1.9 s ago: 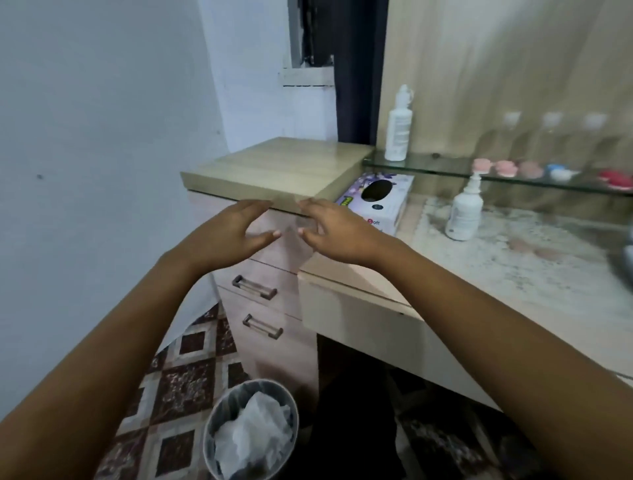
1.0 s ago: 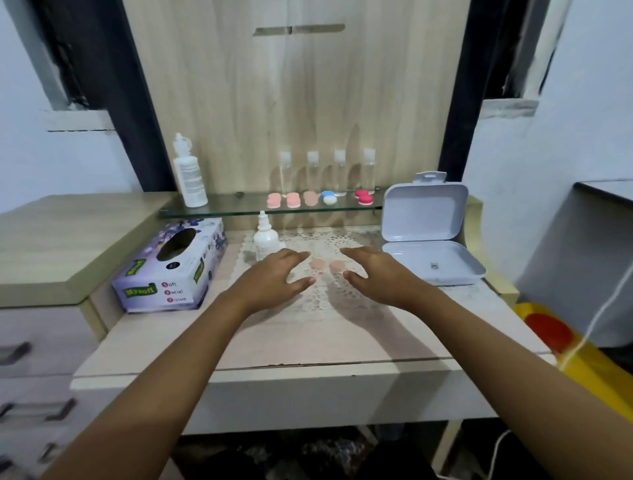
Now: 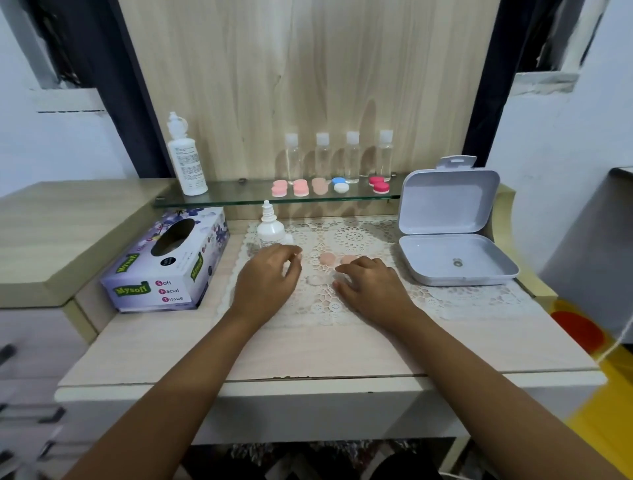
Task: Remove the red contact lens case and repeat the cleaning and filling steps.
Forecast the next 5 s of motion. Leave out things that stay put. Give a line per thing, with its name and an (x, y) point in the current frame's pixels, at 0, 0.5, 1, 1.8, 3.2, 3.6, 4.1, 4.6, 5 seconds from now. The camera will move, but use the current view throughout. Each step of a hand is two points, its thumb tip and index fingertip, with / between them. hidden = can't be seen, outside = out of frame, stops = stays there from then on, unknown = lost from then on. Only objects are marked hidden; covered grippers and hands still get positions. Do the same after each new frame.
small white solution bottle: (270, 231) (271, 232) (282, 253) (287, 264) (294, 257) (295, 256) (309, 254) (316, 254) (316, 255)
left hand: (298, 254)/(297, 247) (288, 239)/(265, 223) (292, 267)/(284, 233) (276, 279)/(286, 248) (270, 255)/(299, 240) (270, 255)/(296, 238) (285, 253)/(307, 234) (292, 250)/(316, 237) (292, 249)/(319, 238)

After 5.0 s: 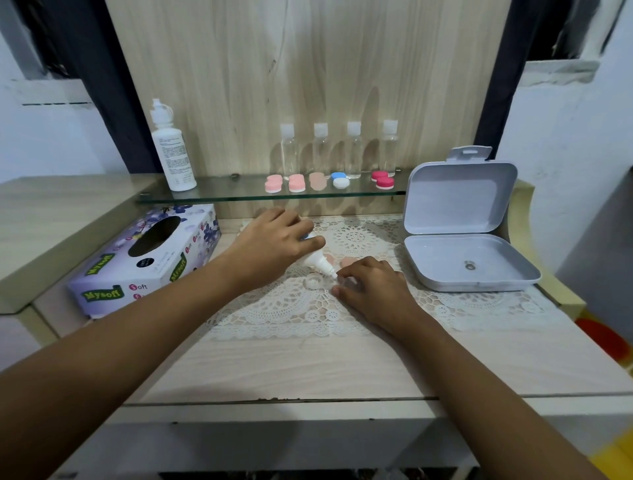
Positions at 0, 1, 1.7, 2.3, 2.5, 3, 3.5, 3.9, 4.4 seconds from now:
small white solution bottle: (312, 256) (299, 240) (253, 231) stops
peach lens case cap: (329, 258) (329, 258) (329, 258) (329, 258) (328, 261) (323, 259) (313, 277) stops
left hand: (285, 250)/(315, 238) (294, 257)/(297, 219) (273, 232)/(247, 219) (332, 246)/(321, 234) (337, 262)/(322, 261) (331, 259)/(326, 256) (321, 278)/(321, 275) (319, 286)/(326, 268) (325, 281)/(317, 248)

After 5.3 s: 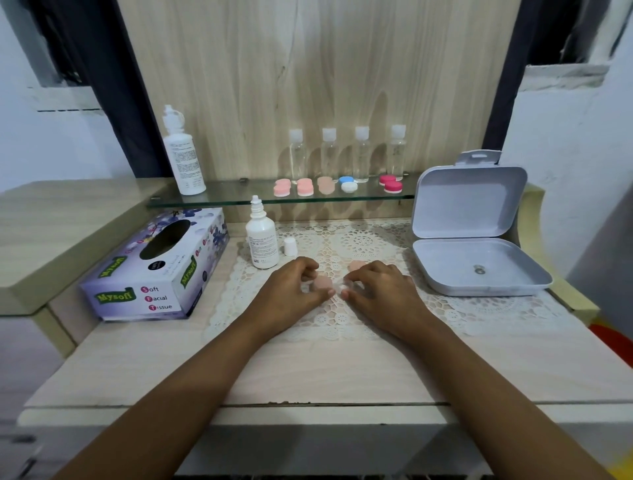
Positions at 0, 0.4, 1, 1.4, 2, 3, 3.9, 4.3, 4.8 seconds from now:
peach lens case cap: (355, 265) (355, 265) (355, 265) (355, 265) (355, 265) (352, 267) (345, 281) stops
left hand: (334, 288)/(322, 265) (329, 287)/(329, 277) (331, 288)/(322, 280) (334, 289)/(330, 276) stops
right hand: (340, 286)/(341, 275) (342, 285)/(339, 272) (342, 285)/(340, 273) (342, 285)/(339, 272) (344, 283)/(341, 266) (351, 265)/(350, 255) (334, 288)/(344, 276) (344, 279)/(338, 270) (340, 284)/(340, 274)

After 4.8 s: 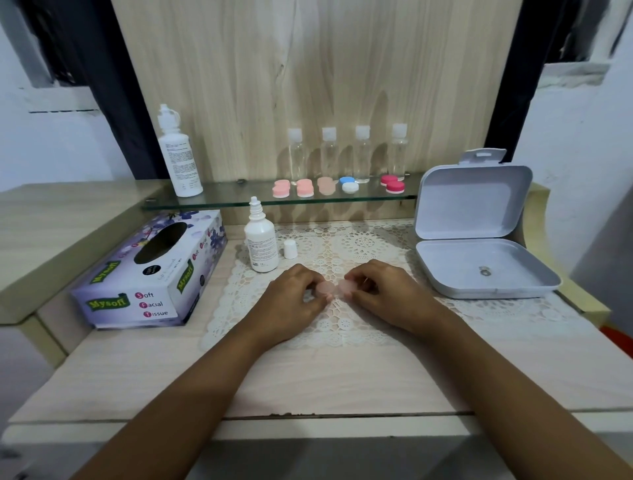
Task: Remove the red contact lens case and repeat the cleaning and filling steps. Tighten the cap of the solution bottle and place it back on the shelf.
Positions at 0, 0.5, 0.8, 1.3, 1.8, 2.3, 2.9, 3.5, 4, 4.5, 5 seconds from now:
clear contact lens case base: (336, 292) (336, 292) (336, 292) (335, 292) (336, 292) (336, 291) (376, 187) (368, 187) stops
peach lens case cap: (325, 288) (325, 288) (325, 289) (324, 288) (325, 288) (325, 287) (373, 178) (366, 179) stops
peach lens case cap: (347, 287) (346, 287) (347, 287) (347, 287) (347, 287) (347, 287) (381, 190) hidden hidden (372, 184) (372, 184)
left hand: (332, 291)/(329, 282) (332, 291)/(329, 282) (331, 291)/(328, 281) (333, 291)/(328, 282) (333, 290)/(328, 281) (332, 290)/(329, 279) (331, 286)/(319, 262) stops
right hand: (342, 287)/(341, 277) (341, 288)/(337, 274) (340, 290)/(336, 270) (341, 288)/(338, 270) (339, 292)/(337, 277) (341, 290)/(339, 277) (380, 188)/(389, 187) (369, 182)/(379, 183) (368, 182)/(379, 180) (383, 178)/(389, 176) (401, 197)/(397, 197)

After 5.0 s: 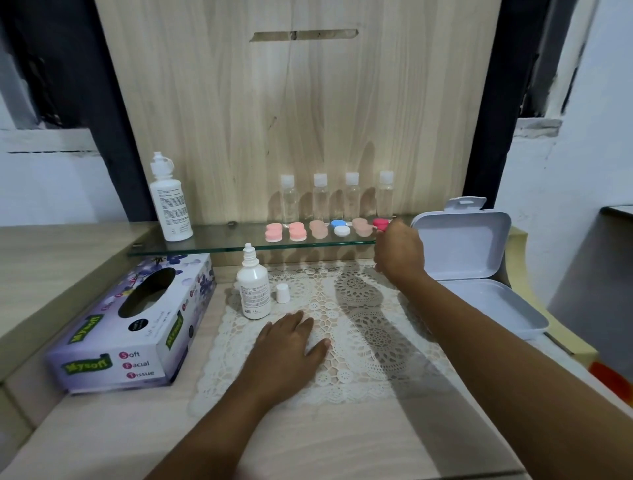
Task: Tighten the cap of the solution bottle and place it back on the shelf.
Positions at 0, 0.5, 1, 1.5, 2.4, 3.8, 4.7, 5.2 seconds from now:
white contact lens case base: (382, 231) (347, 271) (329, 341) (335, 341) stops
red lens case cap: (380, 223) (340, 261) (317, 335) (322, 338) (324, 340) (323, 338) (325, 311) (325, 312)
red lens case cap: (384, 229) (355, 272) (341, 337) (347, 335) stops
left hand: (327, 334)/(313, 307) (321, 323)/(310, 299) (326, 335)/(326, 319) (335, 341)/(332, 319) (332, 348)/(329, 311) (336, 342)/(334, 326) (324, 310)/(332, 297) (334, 346)/(330, 336)
right hand: (392, 240)/(387, 240) (348, 273)/(351, 264) (340, 340)/(329, 324) (336, 336)/(333, 320) (338, 338)/(335, 327) stops

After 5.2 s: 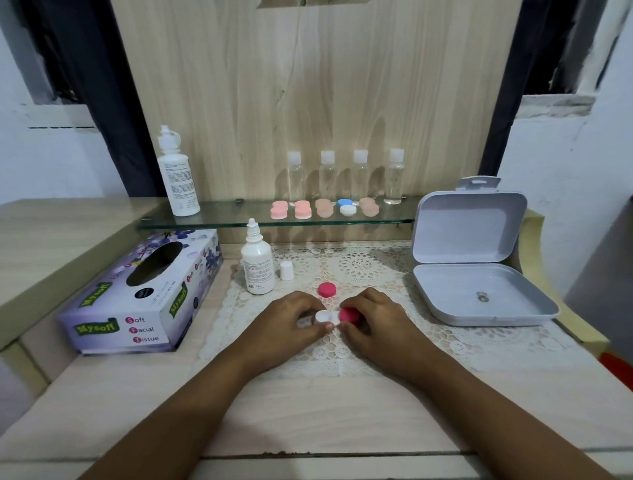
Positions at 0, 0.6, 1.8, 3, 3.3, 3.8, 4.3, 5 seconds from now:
white contact lens case base: (334, 318) (333, 318) (334, 318) (334, 318) (336, 319) (337, 318) (336, 317) (360, 282)
red lens case cap: (349, 315) (349, 316) (348, 317) (349, 313) (357, 296) (348, 291) stops
left hand: (334, 323)/(330, 313) (332, 322)/(330, 302) (332, 323)/(335, 308) (332, 322)/(332, 308) (332, 322)/(334, 307) (332, 321)/(332, 308) (330, 320)/(334, 308) (330, 316)/(319, 287)
right hand: (337, 319)/(335, 303) (338, 320)/(338, 308) (333, 324)/(335, 287) (346, 317)/(339, 298) (351, 297)/(353, 289) (361, 295)/(343, 283) (337, 322)/(340, 296) (368, 293)/(369, 276)

